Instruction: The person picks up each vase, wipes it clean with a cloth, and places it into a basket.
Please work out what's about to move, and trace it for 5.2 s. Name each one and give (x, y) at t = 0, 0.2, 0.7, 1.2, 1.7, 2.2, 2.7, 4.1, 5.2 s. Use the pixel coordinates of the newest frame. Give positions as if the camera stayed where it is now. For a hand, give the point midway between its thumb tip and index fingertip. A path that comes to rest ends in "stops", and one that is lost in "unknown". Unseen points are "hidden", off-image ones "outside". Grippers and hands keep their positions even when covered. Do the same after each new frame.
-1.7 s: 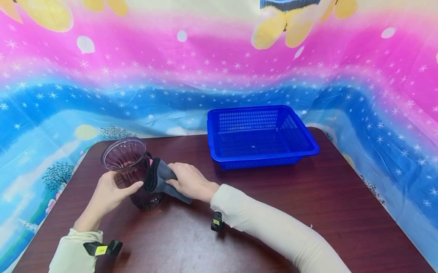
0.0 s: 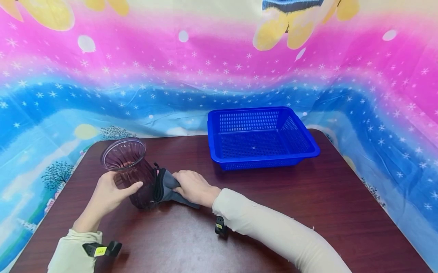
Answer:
folded gray cloth: (168, 188) (169, 188) (170, 189) (171, 190) (170, 190) (170, 188) (168, 186) (162, 170) (158, 169)
right hand: (174, 188) (175, 188) (176, 189) (176, 190) (176, 190) (176, 188) (174, 186) (167, 171) (165, 170)

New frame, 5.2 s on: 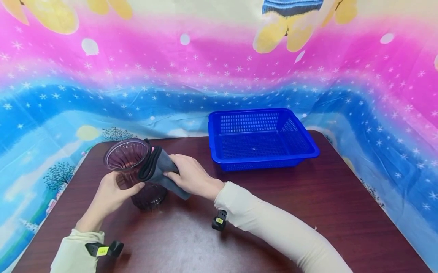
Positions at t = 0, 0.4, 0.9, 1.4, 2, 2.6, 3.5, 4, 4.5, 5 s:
folded gray cloth: (160, 169) (161, 171) (162, 176) (165, 180) (168, 184) (171, 190) (173, 192) (173, 191) (171, 187) (167, 182)
right hand: (167, 171) (166, 173) (166, 176) (167, 178) (172, 184) (177, 190) (179, 194) (178, 192) (175, 187) (171, 182)

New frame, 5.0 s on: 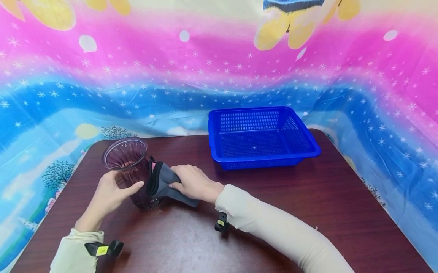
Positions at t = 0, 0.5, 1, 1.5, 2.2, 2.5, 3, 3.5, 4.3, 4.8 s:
folded gray cloth: (166, 181) (164, 177) (163, 177) (165, 180) (170, 187) (171, 189) (172, 190) (172, 191) (172, 190) (169, 187)
right hand: (170, 182) (168, 176) (167, 177) (170, 181) (175, 189) (176, 190) (178, 194) (178, 194) (177, 193) (172, 187)

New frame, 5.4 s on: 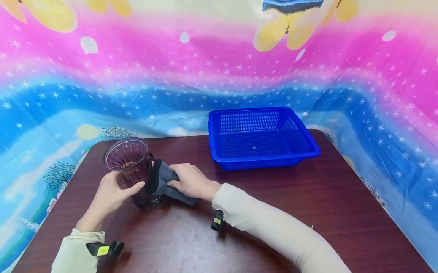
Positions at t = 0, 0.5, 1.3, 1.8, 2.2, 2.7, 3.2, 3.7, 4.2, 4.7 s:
folded gray cloth: (165, 180) (163, 177) (161, 176) (164, 180) (166, 183) (170, 187) (171, 190) stops
right hand: (168, 180) (166, 177) (165, 177) (168, 181) (170, 184) (174, 189) (175, 192) stops

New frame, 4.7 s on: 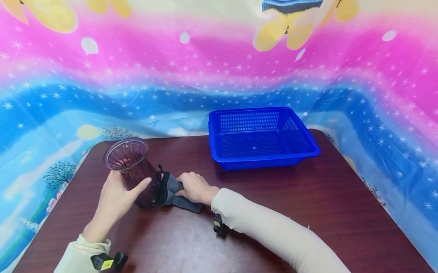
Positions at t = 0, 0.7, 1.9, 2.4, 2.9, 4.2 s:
folded gray cloth: (172, 190) (172, 191) (172, 191) (170, 189) (166, 182) (162, 177)
right hand: (176, 192) (176, 192) (177, 192) (172, 190) (168, 182) (165, 179)

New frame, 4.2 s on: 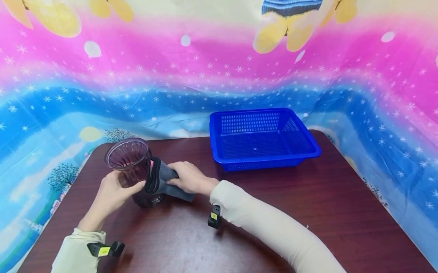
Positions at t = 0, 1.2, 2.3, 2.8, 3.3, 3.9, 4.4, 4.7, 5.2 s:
folded gray cloth: (164, 178) (171, 188) (171, 189) (171, 189) (168, 184) (163, 178) (161, 176) (160, 178) (164, 182)
right hand: (167, 180) (174, 191) (175, 192) (174, 191) (170, 185) (166, 178) (164, 177) (164, 178) (166, 182)

